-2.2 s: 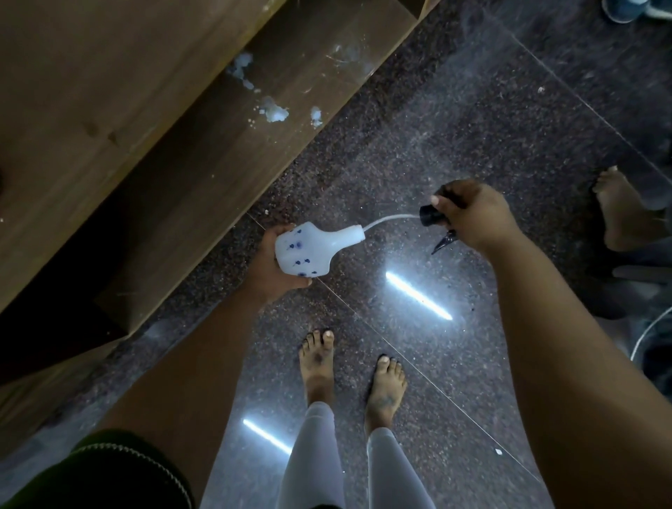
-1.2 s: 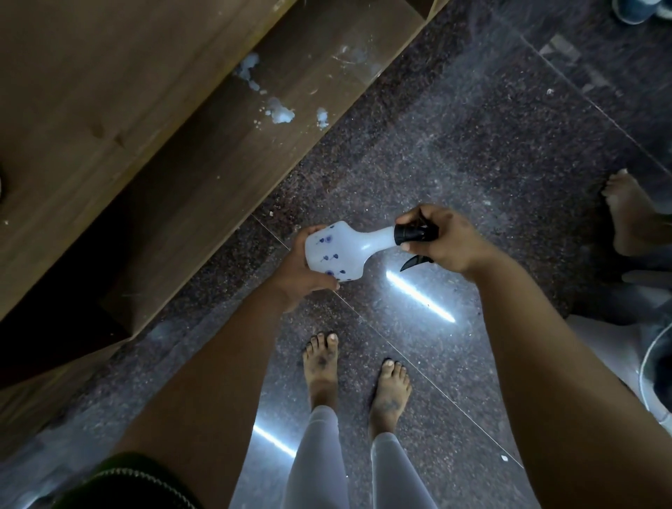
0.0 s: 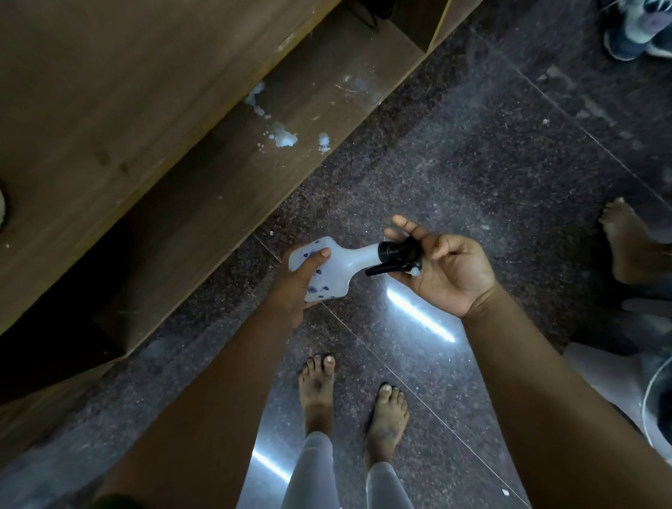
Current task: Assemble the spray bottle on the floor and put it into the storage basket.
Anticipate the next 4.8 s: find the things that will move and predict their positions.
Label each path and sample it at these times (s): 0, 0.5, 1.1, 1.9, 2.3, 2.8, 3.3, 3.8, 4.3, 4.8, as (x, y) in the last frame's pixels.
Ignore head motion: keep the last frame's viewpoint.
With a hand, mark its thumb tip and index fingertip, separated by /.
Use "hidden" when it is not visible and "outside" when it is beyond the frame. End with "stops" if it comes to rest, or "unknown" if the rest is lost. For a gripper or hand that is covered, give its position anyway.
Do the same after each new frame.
white spray bottle: (330, 268) (331, 276) (320, 265) (315, 265) (321, 283) (326, 277) (328, 268) (323, 265) (328, 276) (126, 266)
black trigger spray head: (400, 254) (403, 240) (385, 233) (390, 268) (387, 253) (381, 235) (387, 215) (401, 227) (367, 208) (3, 126)
left hand: (332, 253)/(332, 246) (335, 254)/(334, 253) (323, 245)/(321, 242) (317, 258)/(306, 236) (316, 262)/(327, 262) (320, 250)/(339, 261) (317, 250)/(321, 250) (335, 262)/(306, 252) (302, 251)/(336, 259) (167, 282)/(184, 258)
right hand: (426, 255)/(391, 224) (386, 252)/(388, 243) (370, 259)/(388, 208) (384, 234)/(373, 255) (377, 262)/(381, 262) (381, 243)/(368, 240) (370, 220)/(370, 226) (368, 217)/(370, 227) (357, 226)/(350, 225) (32, 210)/(93, 153)

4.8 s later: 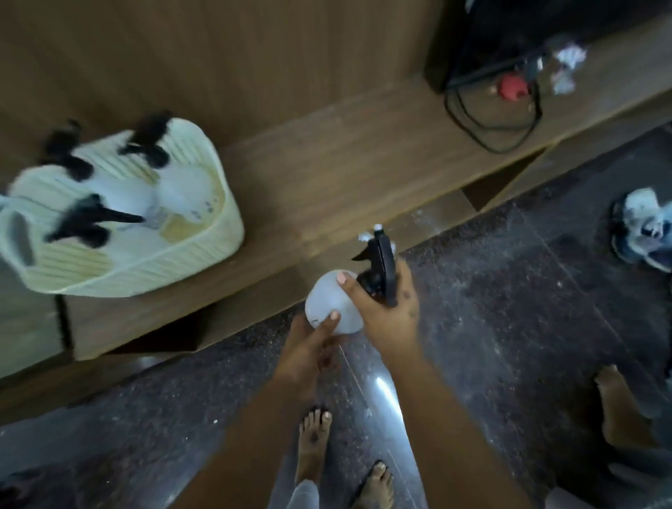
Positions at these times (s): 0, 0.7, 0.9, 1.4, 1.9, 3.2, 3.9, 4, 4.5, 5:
white spray bottle: (336, 302) (74, 179) (96, 183) (154, 213) (162, 220) (173, 224) stops
black trigger spray head: (380, 268) (72, 84) (99, 120) (163, 162) (163, 187) (175, 200) (175, 200) (175, 200) (175, 200) (182, 201)
cream plastic storage basket: (124, 215) (124, 215) (124, 215) (124, 215) (124, 215) (124, 215) (124, 215) (124, 215) (124, 215) (113, 204)
white spray bottle: (183, 187) (183, 187) (183, 187) (183, 187) (183, 187) (152, 168) (132, 162) (132, 162) (132, 162) (150, 174)
left hand: (343, 315)/(333, 303) (79, 195)/(78, 201) (104, 209)/(97, 193) (145, 218)/(148, 219) (159, 240)/(169, 231) (122, 127)/(132, 141) (118, 143)/(100, 109) (105, 142)/(86, 110) (20, 180)/outside (2, 248)/(26, 251)
right hand: (338, 276)/(365, 265) (82, 172)/(103, 108) (103, 180)/(127, 130) (154, 203)/(183, 185) (157, 221)/(187, 200) (156, 121)/(145, 114) (147, 119)/(139, 96) (147, 113)/(143, 96) (151, 128)/(161, 103) (216, 171)/(206, 163)

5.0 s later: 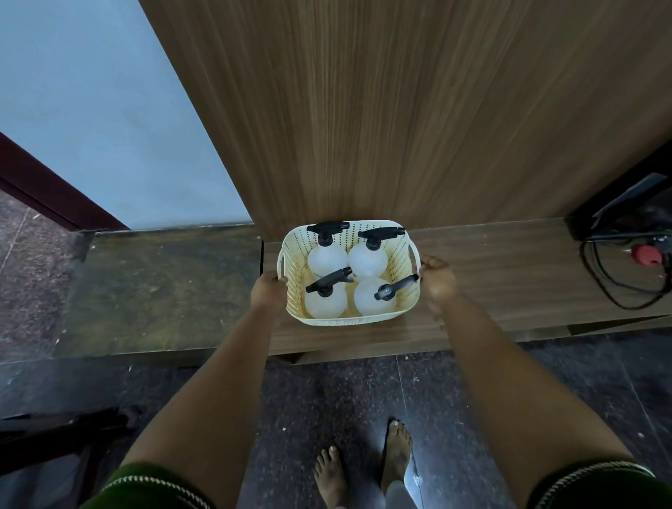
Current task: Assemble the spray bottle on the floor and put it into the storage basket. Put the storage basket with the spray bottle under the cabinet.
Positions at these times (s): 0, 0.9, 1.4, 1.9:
white spray bottle: (374, 297) (432, 460) (394, 390) (381, 345)
black trigger spray head: (395, 288) (458, 458) (407, 389) (392, 340)
cream plastic storage basket: (349, 273) (400, 432) (373, 369) (364, 338)
white spray bottle: (369, 256) (419, 407) (389, 357) (378, 323)
left hand: (282, 281)/(286, 283) (324, 445)/(328, 455) (327, 386)/(324, 378) (321, 336)/(316, 329)
right hand: (422, 275)/(412, 263) (480, 432)/(472, 420) (425, 375)/(421, 364) (413, 334)/(411, 326)

